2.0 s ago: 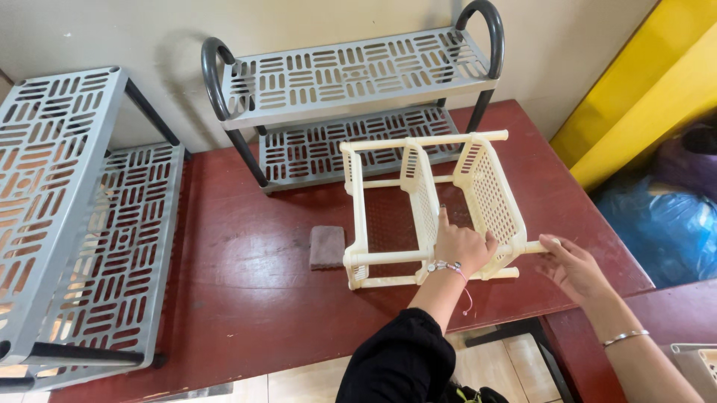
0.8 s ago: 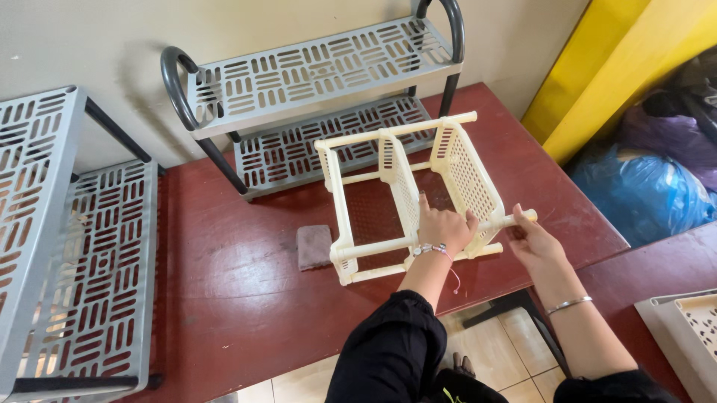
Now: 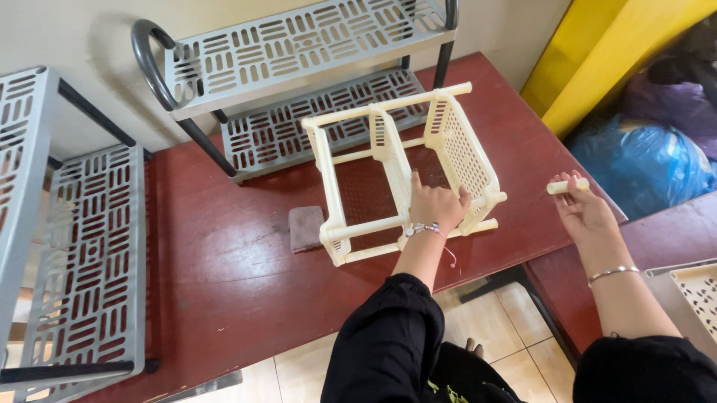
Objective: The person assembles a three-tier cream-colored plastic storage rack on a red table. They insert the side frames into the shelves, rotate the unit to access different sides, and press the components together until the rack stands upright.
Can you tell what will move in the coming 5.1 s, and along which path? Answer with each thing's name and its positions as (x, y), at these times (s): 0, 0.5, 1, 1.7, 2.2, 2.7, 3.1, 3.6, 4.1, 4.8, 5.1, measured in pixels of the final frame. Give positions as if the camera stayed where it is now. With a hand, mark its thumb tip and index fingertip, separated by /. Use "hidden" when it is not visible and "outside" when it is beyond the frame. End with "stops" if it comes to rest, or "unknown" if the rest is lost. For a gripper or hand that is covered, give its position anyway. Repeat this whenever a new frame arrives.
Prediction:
cream three-tier plastic rack: (398, 177) (398, 180) (398, 180) (398, 180) (398, 180) (411, 188) (413, 199) (415, 197) (413, 192) (412, 187) (414, 184)
short cream plastic leg tube: (567, 186) (652, 253) hidden hidden hidden hidden hidden hidden hidden hidden hidden
short cream plastic leg tube: (457, 90) (457, 90) (457, 90) (457, 90) (457, 90) (485, 107) (487, 127) (489, 131) (491, 131) (498, 122) (503, 119)
left hand: (463, 186)/(442, 213) (544, 209)/(551, 188) (590, 243)/(600, 228) (561, 188)/(564, 167) (454, 136)/(441, 111) (460, 118)/(443, 100) (470, 117)/(452, 128) (472, 117)/(454, 129) stops
right hand: (573, 181)/(572, 173) (657, 235)/(654, 237) (711, 287)/(711, 284) (584, 201)/(591, 176) (465, 146)/(473, 111) (489, 119)/(497, 112) (485, 125)/(484, 117) (485, 119)/(492, 127) (493, 129)/(490, 125) (498, 115)/(502, 136) (498, 119)/(510, 134)

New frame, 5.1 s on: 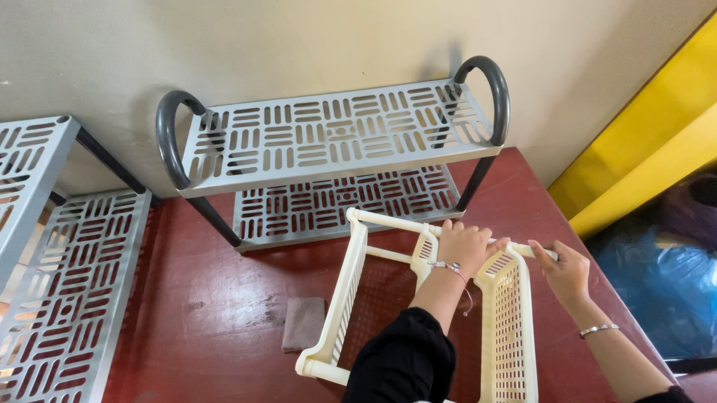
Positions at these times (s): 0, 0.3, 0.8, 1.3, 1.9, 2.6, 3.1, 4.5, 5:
cream three-tier plastic rack: (426, 308) (424, 308) (420, 313) (410, 315) (410, 315) (410, 315) (410, 315) (481, 290) (487, 266)
short cream plastic leg tube: (539, 253) (536, 253) (553, 258) (573, 297) outside outside outside hidden hidden
short cream plastic leg tube: outside outside outside outside outside outside outside outside (642, 330)
left hand: (507, 242)/(482, 245) (506, 242)/(480, 244) (504, 241)/(479, 244) (497, 236)/(494, 213) (674, 380)/(697, 351) (645, 371)/(664, 341) (546, 310)/(537, 262) (644, 352)/(635, 285) (610, 295)/(609, 258)
right hand: (532, 244)/(542, 261) (537, 242)/(532, 259) (557, 264)/(551, 253) (564, 304)/(561, 290) outside outside (561, 364)/(566, 334) (595, 263)/(589, 245) (606, 285)/(611, 297)

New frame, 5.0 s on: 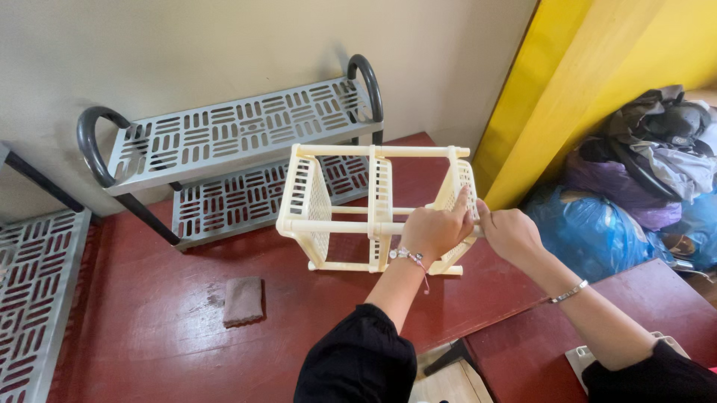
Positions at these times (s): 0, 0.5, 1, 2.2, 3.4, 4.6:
short cream plastic leg tube: (485, 231) (486, 224) (488, 223) (476, 221) (482, 214) (482, 226)
left hand: (468, 213)/(466, 186) (467, 205)/(466, 180) (465, 203)/(462, 181) (462, 200)/(460, 179) (460, 195)/(457, 174) (462, 212)/(463, 182)
right hand: (482, 213)/(491, 224) (483, 211)/(491, 228) (493, 209)/(484, 222) (473, 205)/(482, 219) (483, 195)/(490, 215) (480, 205)/(495, 229)

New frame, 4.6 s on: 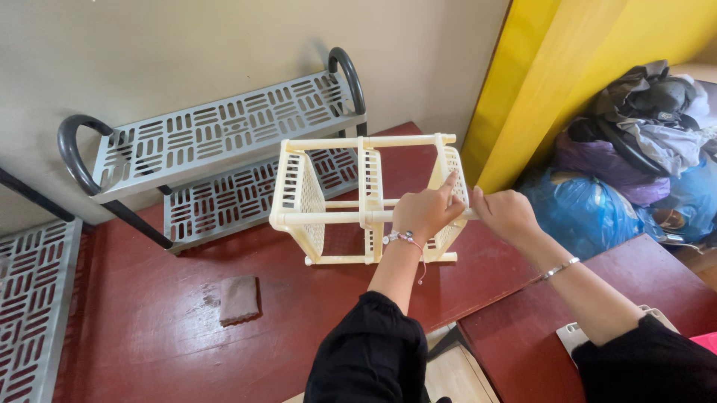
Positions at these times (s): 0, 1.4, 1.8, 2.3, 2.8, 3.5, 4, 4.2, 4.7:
cream three-tier plastic rack: (369, 201) (367, 198) (367, 198) (381, 205) (391, 203) (388, 202) (391, 204) (389, 205) (397, 206)
short cream plastic leg tube: (476, 214) (663, 390) (683, 391) stops
left hand: (456, 201)/(456, 170) (547, 330)/(570, 297) (505, 251)/(523, 231) (480, 209)/(437, 203) (482, 159)/(440, 160) (404, 212)/(422, 181) (409, 209)/(404, 161) stops
right hand: (473, 193)/(490, 216) (634, 380)/(663, 381) (587, 325)/(596, 307) (458, 287)/(462, 261) (483, 280)/(486, 279) (487, 290)/(491, 284) (485, 279)/(488, 265) (502, 241)/(490, 254) (505, 246)/(504, 265)

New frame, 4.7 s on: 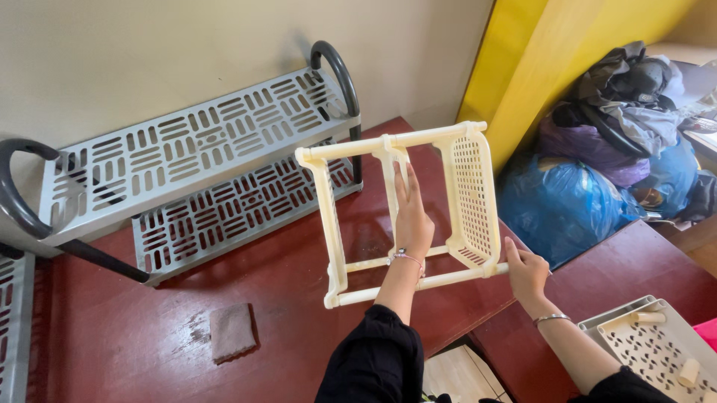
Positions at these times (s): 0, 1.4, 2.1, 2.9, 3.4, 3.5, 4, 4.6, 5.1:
left hand: (415, 214)/(406, 162) (413, 214)/(406, 160) (410, 213)/(403, 161) (410, 214)/(405, 161) (409, 215)/(405, 163) (410, 214)/(406, 163) (409, 215)/(405, 163) (442, 238)/(413, 197) (429, 262)/(404, 240)
right hand: (508, 242)/(506, 260) (512, 280)/(507, 265) (508, 273)/(500, 268) (518, 263)/(502, 257) (510, 265)/(503, 263) (512, 265)/(503, 263) (506, 267)/(502, 264) (513, 249)/(504, 257) (506, 253)/(509, 271)

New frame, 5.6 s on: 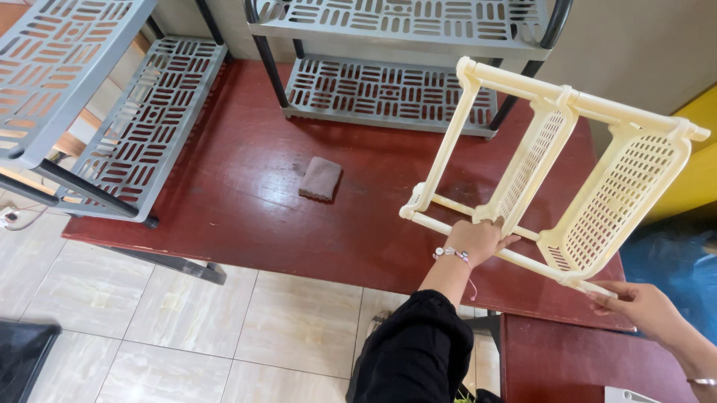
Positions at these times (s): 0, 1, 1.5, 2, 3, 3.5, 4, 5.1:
left hand: (518, 240)/(498, 222) (521, 233)/(491, 238) (523, 233)/(491, 241) (522, 233)/(489, 242) (521, 233)/(491, 243) (518, 232)/(489, 243) (520, 230)/(489, 241) (521, 230)/(488, 238)
right hand: (595, 295)/(591, 289) (596, 300)/(602, 283) (596, 296)/(602, 281) (586, 293)/(588, 277) (592, 293)/(597, 279) (590, 283)/(593, 272) (586, 280)/(592, 272) (572, 288)/(572, 280)

